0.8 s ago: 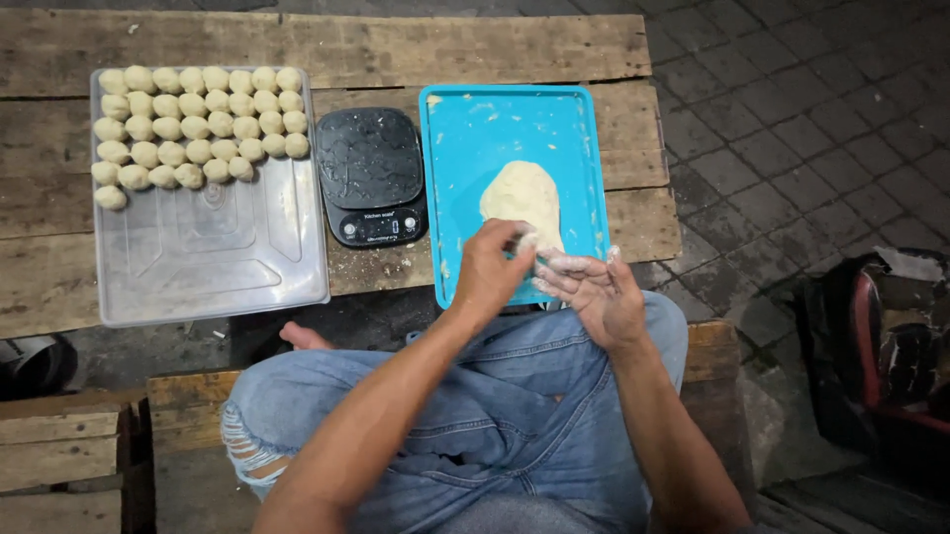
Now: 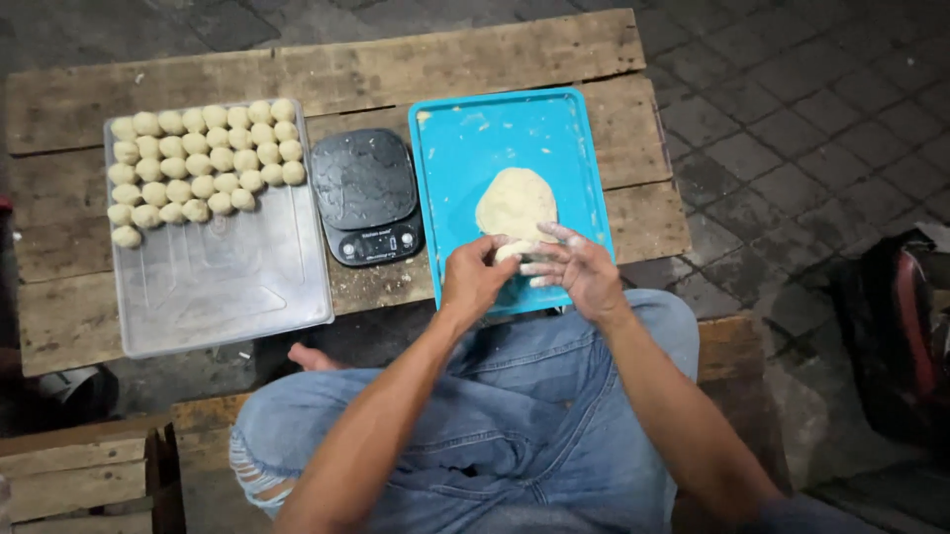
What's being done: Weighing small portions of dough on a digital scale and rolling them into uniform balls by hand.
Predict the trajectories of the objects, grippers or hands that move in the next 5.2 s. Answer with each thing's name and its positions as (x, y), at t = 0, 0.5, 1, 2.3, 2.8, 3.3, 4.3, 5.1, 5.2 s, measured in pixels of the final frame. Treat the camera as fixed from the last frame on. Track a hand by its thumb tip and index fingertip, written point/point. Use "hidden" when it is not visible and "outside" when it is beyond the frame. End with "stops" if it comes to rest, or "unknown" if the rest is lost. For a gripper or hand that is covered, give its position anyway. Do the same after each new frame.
small dough piece: (511, 252) (522, 250) (506, 244) (528, 254) (529, 246) (530, 239) (395, 200) (361, 184) (361, 184)
left hand: (517, 261)/(508, 247) (520, 261)/(518, 244) (513, 245)/(516, 244) (518, 248)/(510, 246) (520, 241)/(513, 222) (524, 241)/(525, 223) (387, 194)/(362, 152) (260, 152)/(279, 169) (238, 159)/(269, 178)
right hand: (580, 242)/(543, 224) (562, 248)/(541, 224) (557, 272)/(561, 212) (536, 260)/(548, 243) (539, 252)/(546, 238) (552, 246)/(546, 238) (582, 234)/(559, 234) (581, 232)/(569, 232) (579, 230)/(572, 231)

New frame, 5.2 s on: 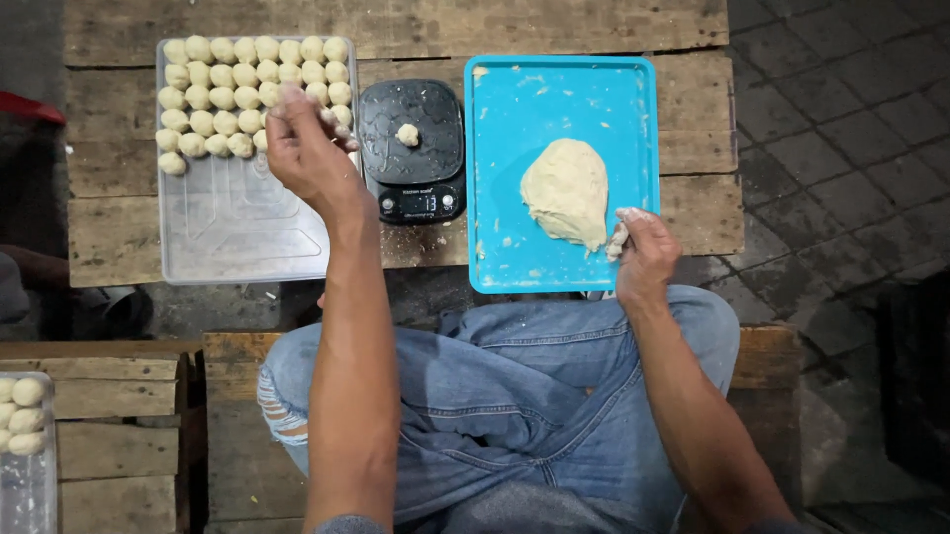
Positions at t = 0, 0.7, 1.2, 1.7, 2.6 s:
small dough piece: hidden hidden hidden (610, 232) (524, 167)
left hand: (291, 92)/(319, 116) (546, 190)/(541, 182) (544, 223)/(544, 203) (572, 248)/(589, 231) (523, 170)/(520, 157)
right hand: (629, 213)/(620, 213) (621, 231)/(626, 217) (599, 246)/(611, 230) (620, 237)/(629, 229) (664, 229)/(623, 212)

